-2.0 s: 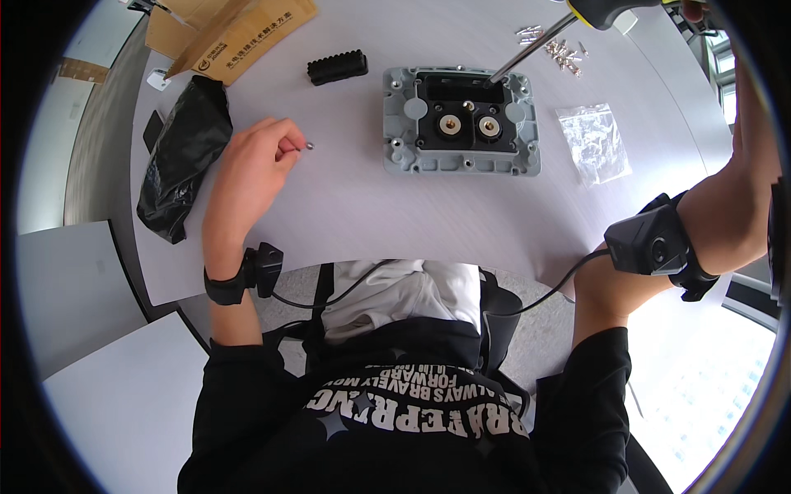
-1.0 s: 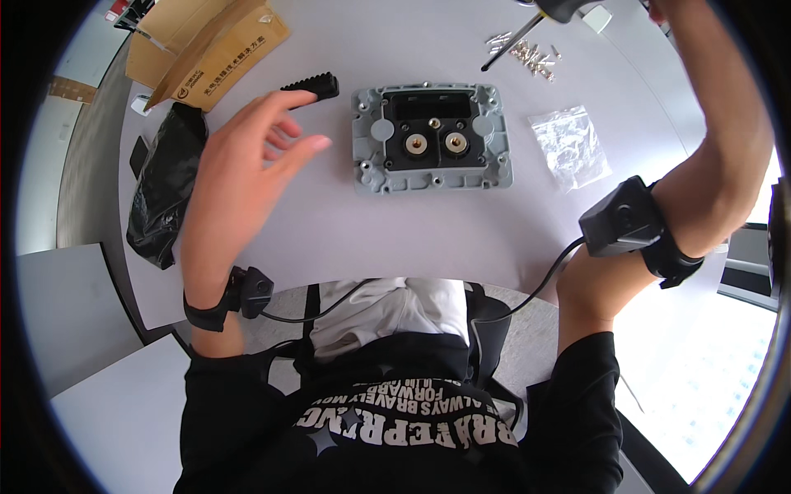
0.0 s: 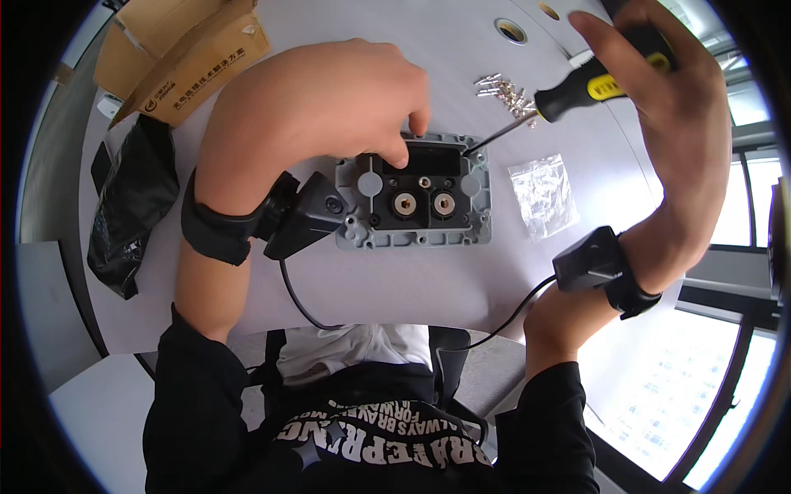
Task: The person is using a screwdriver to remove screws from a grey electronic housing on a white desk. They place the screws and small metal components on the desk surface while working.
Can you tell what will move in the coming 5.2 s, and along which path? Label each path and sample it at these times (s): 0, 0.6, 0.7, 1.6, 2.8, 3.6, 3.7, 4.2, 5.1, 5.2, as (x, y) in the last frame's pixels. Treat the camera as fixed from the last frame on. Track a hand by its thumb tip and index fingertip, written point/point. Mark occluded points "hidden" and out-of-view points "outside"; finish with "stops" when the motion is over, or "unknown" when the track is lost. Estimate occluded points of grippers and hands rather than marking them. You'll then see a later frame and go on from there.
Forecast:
black and yellow screwdriver: (562, 99) (562, 122) (571, 136) (547, 121) (550, 68) (542, 57) (546, 64) (566, 96) (565, 82) (562, 75)
left hand: (388, 150)/(398, 123) (382, 144)/(406, 114) (388, 147)/(412, 117) (407, 130)/(425, 104) (580, 94)/(564, 81) (617, 110)/(576, 78) (602, 138)/(540, 97) (593, 149)/(570, 95) (577, 127)/(538, 82) (582, 115)/(552, 80)
right hand: (591, 42)/(616, 43) (629, 97)/(628, 65) (649, 130)/(599, 83) (611, 105)/(613, 16) (630, 34)/outside (634, 24)/outside (631, 22)/outside (627, 11)/outside (609, 76)/(597, 4) (631, 62)/outside

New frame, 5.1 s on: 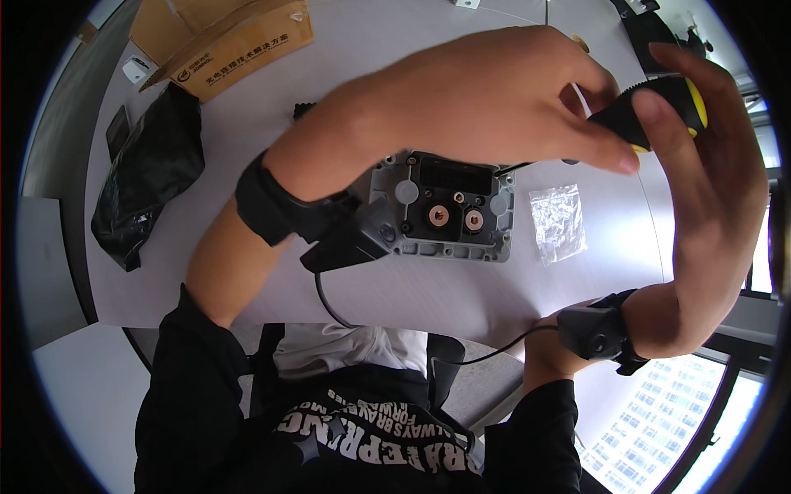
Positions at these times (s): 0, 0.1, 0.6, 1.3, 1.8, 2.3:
black and yellow screwdriver: (603, 127) (604, 123) (593, 110) (612, 129) (602, 140) (597, 151)
left hand: (608, 170)/(577, 122) (616, 162)/(591, 123) (603, 165)/(570, 114) (629, 163)/(605, 128) (598, 189)/(581, 130) (590, 202)/(570, 142)
right hand: (642, 128)/(643, 62) (665, 123)/(656, 46) (664, 100)/(663, 48) (668, 137)/(672, 60) (650, 132)/(659, 62) (669, 132)/(666, 55)

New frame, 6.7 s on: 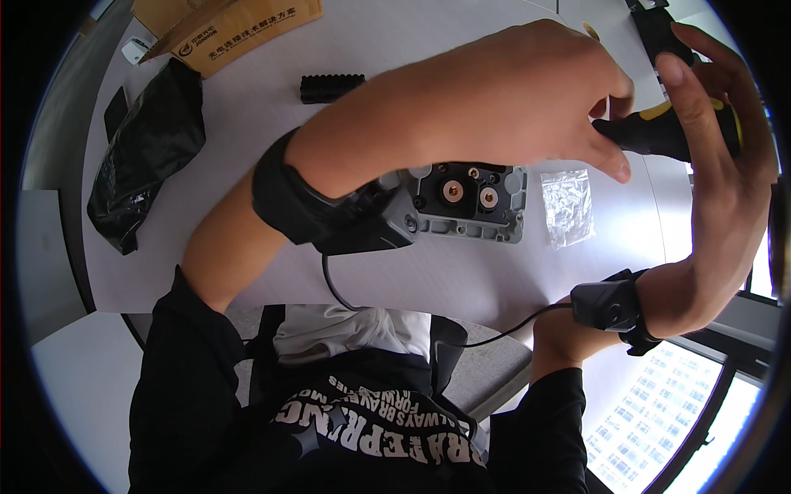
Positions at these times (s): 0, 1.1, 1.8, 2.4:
left hand: (611, 170)/(598, 113) (601, 205)/(578, 132) (520, 142)/(535, 114) (513, 142)/(511, 139)

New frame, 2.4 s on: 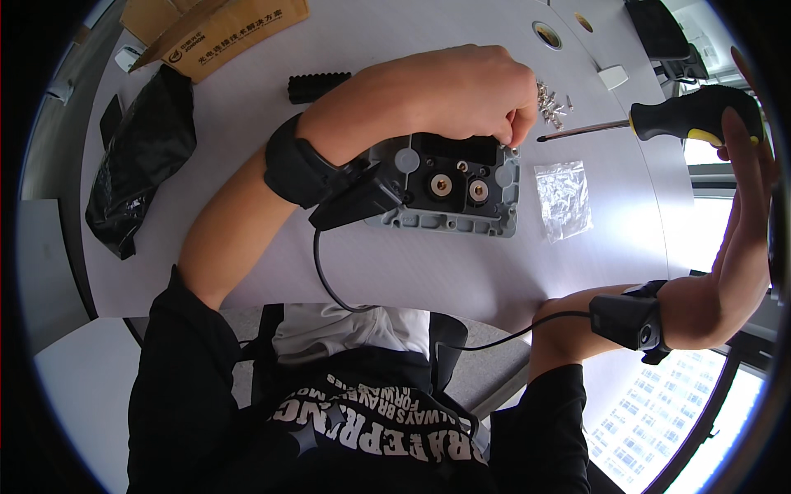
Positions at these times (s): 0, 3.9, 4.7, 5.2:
grey electronic housing: (446, 178) (446, 178) (441, 177) (424, 172)
left hand: (505, 135)/(503, 132) (319, 172)/(333, 122) (394, 138)/(416, 103) (396, 117)/(418, 103)

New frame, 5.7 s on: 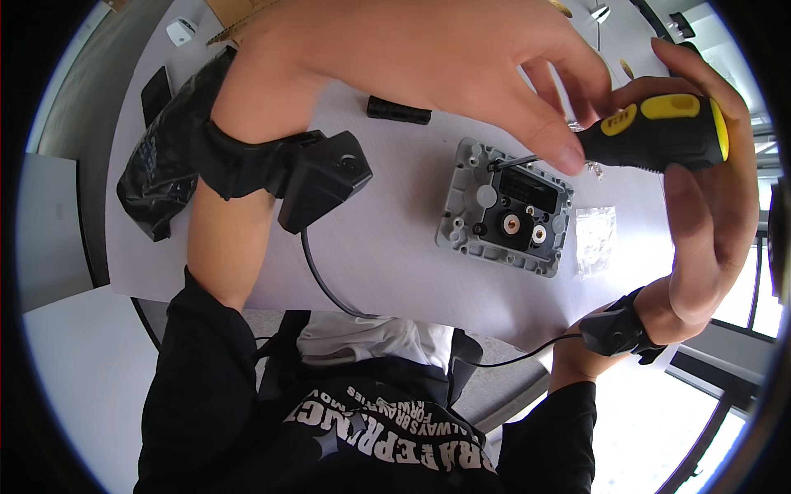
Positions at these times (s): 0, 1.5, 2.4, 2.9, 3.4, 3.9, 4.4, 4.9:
black and yellow screwdriver: (601, 140) (602, 162) (611, 135) (613, 129) (621, 137) (620, 135) (622, 148) (598, 122)
left hand: (559, 192)/(607, 109) (653, 226)/(643, 147) (645, 233)/(623, 124) (651, 206)/(594, 140) (621, 163)/(592, 113) (649, 182)/(621, 107) (669, 220)/(643, 143) (650, 188)/(615, 120)
right hand: (664, 188)/(646, 57) (694, 222)/(683, 54) unknown

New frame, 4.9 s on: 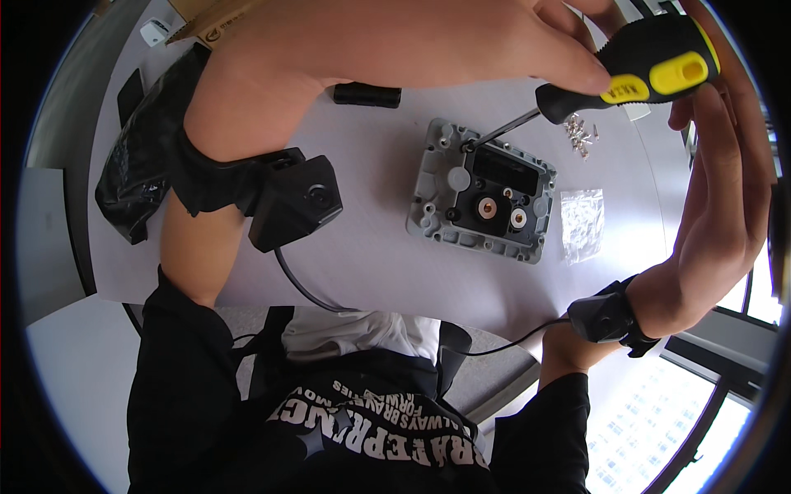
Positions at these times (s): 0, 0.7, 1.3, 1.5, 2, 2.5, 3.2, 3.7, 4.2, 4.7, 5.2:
black and yellow screwdriver: (581, 90) (600, 118) (594, 96) (605, 128) (586, 115) (597, 134) (602, 126) (602, 126) (609, 132) (599, 123) hidden
small metal screw: (468, 147) (445, 150) (457, 152) hidden hidden hidden (467, 147) hidden hidden hidden (465, 149)
left hand: (647, 168)/(600, 89) (664, 189)/(582, 156) (642, 165)/(569, 124) (639, 184)/(597, 104) (652, 234)/(576, 121) (625, 236)/(546, 134) (610, 134)/(542, 98) (610, 137)/(564, 116) (587, 140)/(540, 111) (628, 149)/(575, 94) (478, 127)/(474, 98)

